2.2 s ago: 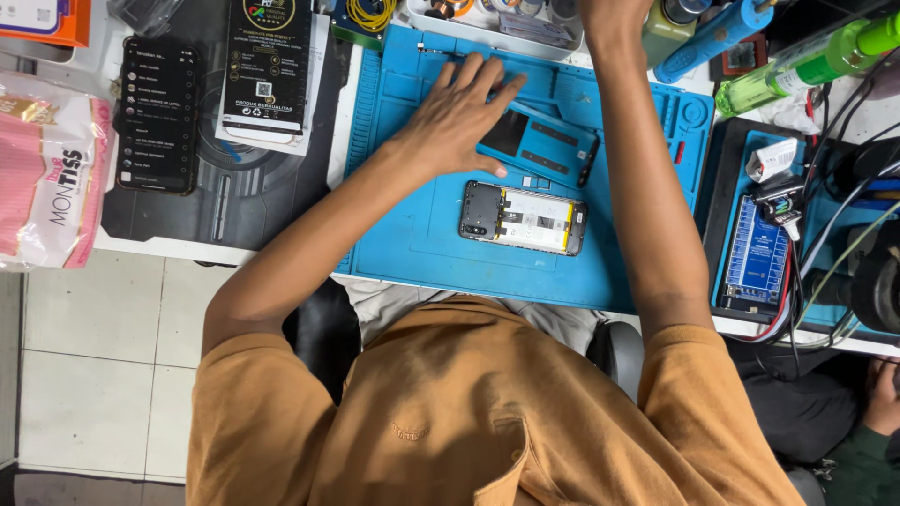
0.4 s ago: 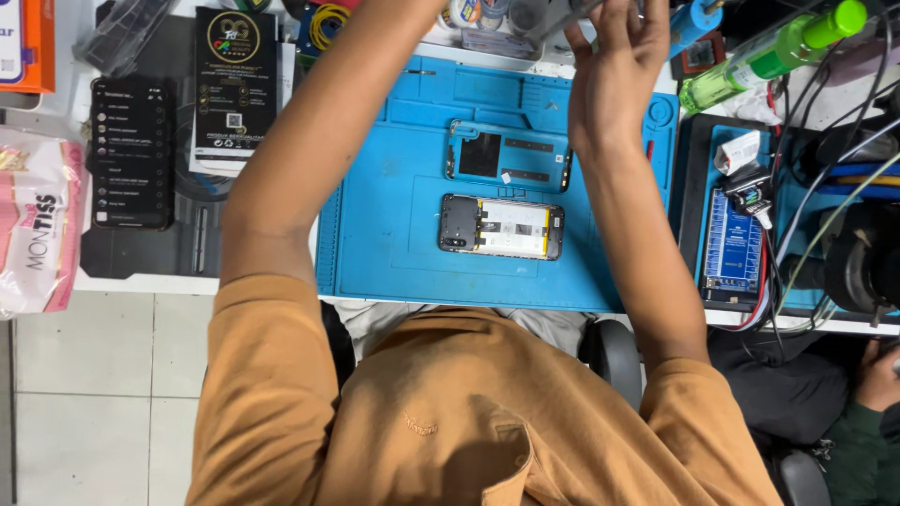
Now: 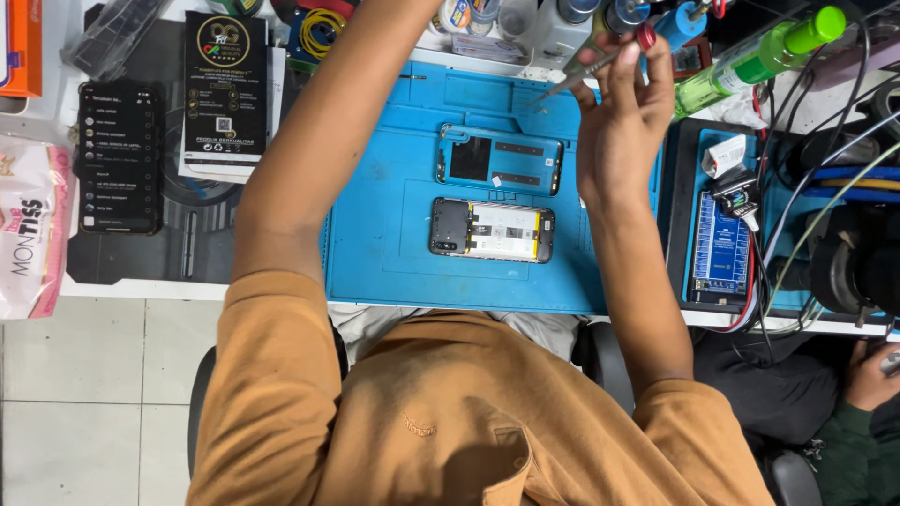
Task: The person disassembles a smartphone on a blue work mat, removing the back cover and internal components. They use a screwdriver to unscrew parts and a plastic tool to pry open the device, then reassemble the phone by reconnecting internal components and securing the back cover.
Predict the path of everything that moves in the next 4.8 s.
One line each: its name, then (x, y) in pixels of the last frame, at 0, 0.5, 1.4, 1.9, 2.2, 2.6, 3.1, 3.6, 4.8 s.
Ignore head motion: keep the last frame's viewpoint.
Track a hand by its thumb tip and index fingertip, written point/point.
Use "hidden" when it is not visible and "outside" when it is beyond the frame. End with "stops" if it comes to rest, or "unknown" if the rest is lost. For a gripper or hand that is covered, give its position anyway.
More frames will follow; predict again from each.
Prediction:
red-capped precision screwdriver: (598, 65) (621, 105) (574, 164) (586, 166) (585, 169) (591, 169) (592, 166) (592, 169) (601, 177)
right hand: (633, 51)/(625, 45) (658, 91)/(650, 84) (614, 143)/(602, 144) (625, 146)/(614, 146) (625, 146)/(615, 145) (630, 146)/(620, 146) (628, 147)/(618, 148) (630, 147)/(619, 148) (632, 161)/(631, 155)

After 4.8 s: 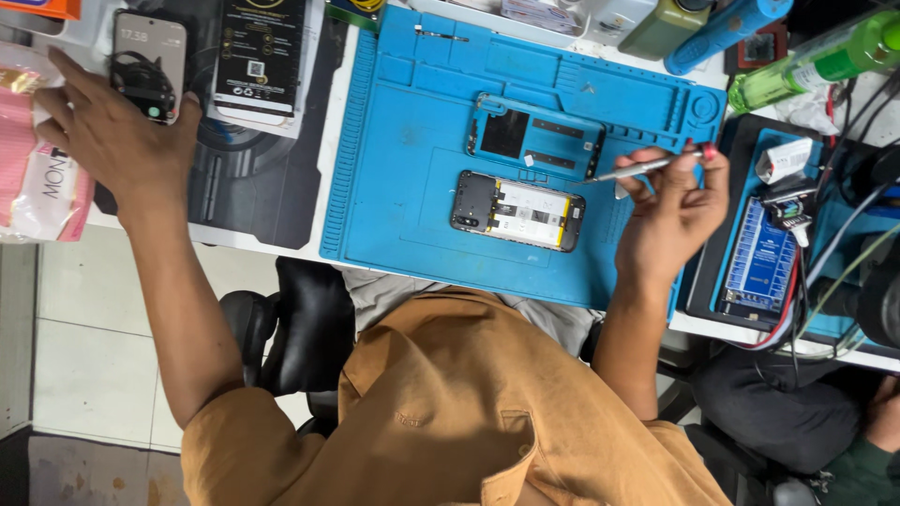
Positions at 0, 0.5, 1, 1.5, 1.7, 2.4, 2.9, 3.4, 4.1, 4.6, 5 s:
red-capped precision screwdriver: (647, 166) (534, 164) (521, 168) (509, 160) (511, 159) (518, 152) (515, 156) (524, 150) (530, 174) (521, 185) (524, 196)
left hand: (189, 113)/(56, 56) (485, 243)/(494, 152) (486, 245)/(500, 145) (486, 235)/(497, 151) (484, 213)/(503, 139) (493, 188)/(503, 169) (493, 192)/(501, 177) (495, 194)/(501, 178) (516, 149)/(513, 138) (511, 141)/(526, 134) (504, 185)/(536, 95)
right hand: (685, 153)/(685, 146) (538, 157)/(553, 132) (526, 166)/(535, 142) (509, 160)/(501, 133) (502, 170)/(497, 134) (525, 145)/(515, 117) (527, 146)/(515, 114) (514, 160)/(523, 114) (519, 182)/(538, 148) (514, 194)/(523, 164) (510, 204)/(510, 185)

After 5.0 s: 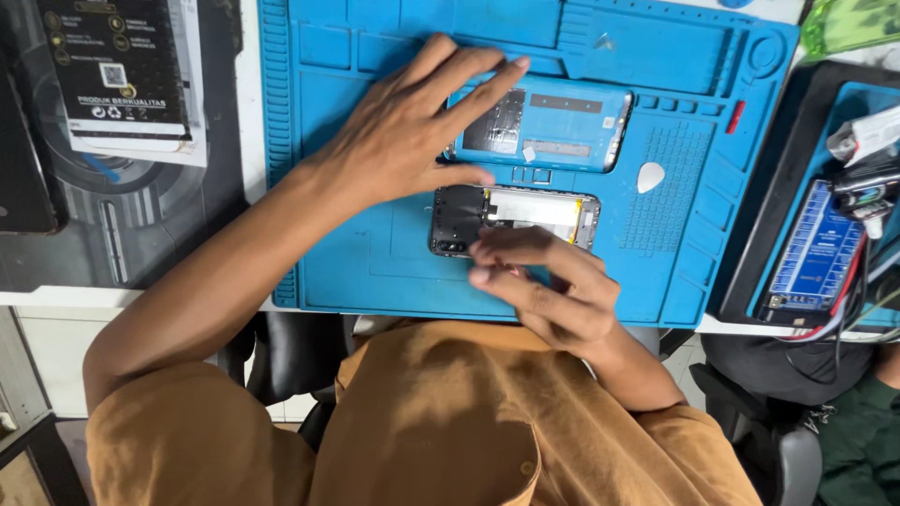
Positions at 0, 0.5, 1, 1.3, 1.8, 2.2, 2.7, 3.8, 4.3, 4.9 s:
red-capped precision screwdriver: (499, 260) (497, 238) (489, 243) (473, 242) (476, 225) (498, 226) (498, 210) (500, 237) (483, 265) (473, 273)
left hand: (483, 183)/(521, 63) (486, 198)/(520, 76) (472, 194)/(482, 96) (469, 191)/(480, 93) (461, 193)/(477, 95) (466, 184)/(486, 128) (467, 254)/(478, 217) (491, 162)/(516, 134) (481, 152)/(506, 115) (482, 155)/(498, 125)
right hand: (482, 262)/(477, 252) (501, 235)/(496, 216) (486, 248)/(478, 239) (520, 247)/(475, 234) (499, 271)/(482, 227) (509, 241)/(504, 195) (498, 231)/(512, 169) (487, 252)/(497, 210) (502, 275)/(481, 270) (464, 288)/(465, 274)

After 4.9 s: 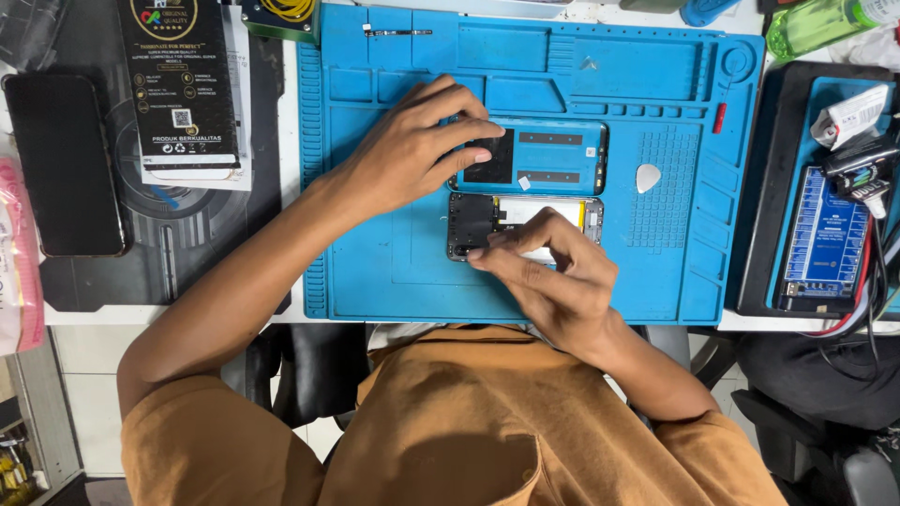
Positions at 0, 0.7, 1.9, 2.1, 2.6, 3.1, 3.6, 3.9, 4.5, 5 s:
red-capped precision screwdriver: (482, 253) (500, 238) (502, 213) (519, 213) (555, 214) (515, 239) (506, 263) (504, 272) (505, 263) (501, 252)
left hand: (485, 161)/(496, 134) (476, 184)/(484, 172) (475, 267)/(487, 237) (477, 259)/(493, 233) (484, 237)/(488, 225) (494, 179)/(498, 166) (496, 176)/(503, 161) (495, 169)/(510, 156) (490, 157)/(507, 145) (493, 167)/(509, 153)
right hand: (476, 270)/(474, 251) (501, 255)/(496, 216) (503, 236)/(505, 190) (512, 229)/(523, 181) (540, 223)/(572, 170) (507, 251)/(513, 209) (489, 277)/(484, 256) (474, 293)/(474, 273) (484, 281)/(481, 255) (493, 261)/(502, 237)

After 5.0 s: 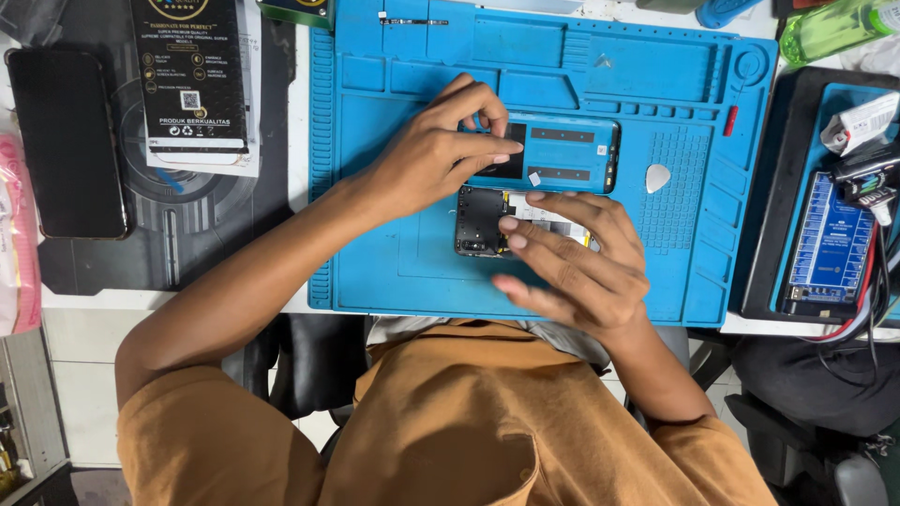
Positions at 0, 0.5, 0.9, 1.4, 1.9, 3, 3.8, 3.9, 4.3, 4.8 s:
red-capped precision screwdriver: (512, 247) (517, 239) (546, 233) (522, 241) (500, 263) (493, 248) (500, 242) (498, 242) (505, 235) (530, 226)
left hand: (503, 163)/(519, 150) (501, 191)/(524, 179) (488, 286)/(499, 247) (502, 188)/(513, 174) (505, 176)/(527, 160) (468, 253)/(464, 203) (466, 266)/(458, 229) (467, 265)/(456, 231) (468, 263)/(472, 232) (465, 258)/(475, 242)
right hand: (503, 257)/(514, 233) (506, 253)/(513, 221) (530, 243)/(571, 203) (510, 255)/(536, 214) (473, 289)/(477, 260) (489, 255)/(487, 230) (493, 251)/(496, 220) (491, 250)/(498, 216) (504, 251)/(513, 209) (521, 233)/(541, 190)

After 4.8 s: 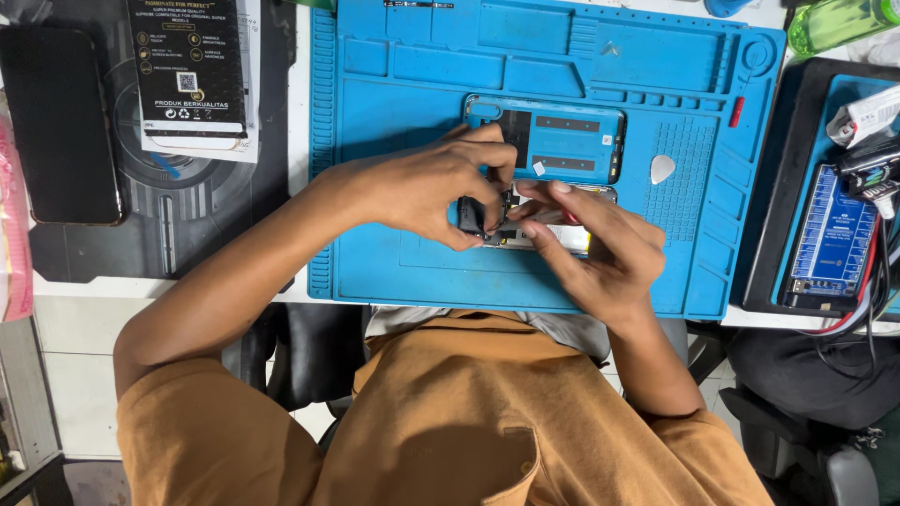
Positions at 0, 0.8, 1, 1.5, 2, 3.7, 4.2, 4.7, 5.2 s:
red-capped precision screwdriver: (534, 218) (517, 224) (518, 224) (512, 230) (501, 229) (677, 275) (709, 216) (597, 222) (586, 226)
right hand: (525, 225)/(548, 181) (506, 237)/(518, 198) (506, 239)/(518, 200) (504, 241)/(513, 205) (490, 255)/(497, 215) (673, 258)/(715, 240) (725, 210)/(772, 191) (617, 210)/(646, 186) (607, 212)/(632, 187)

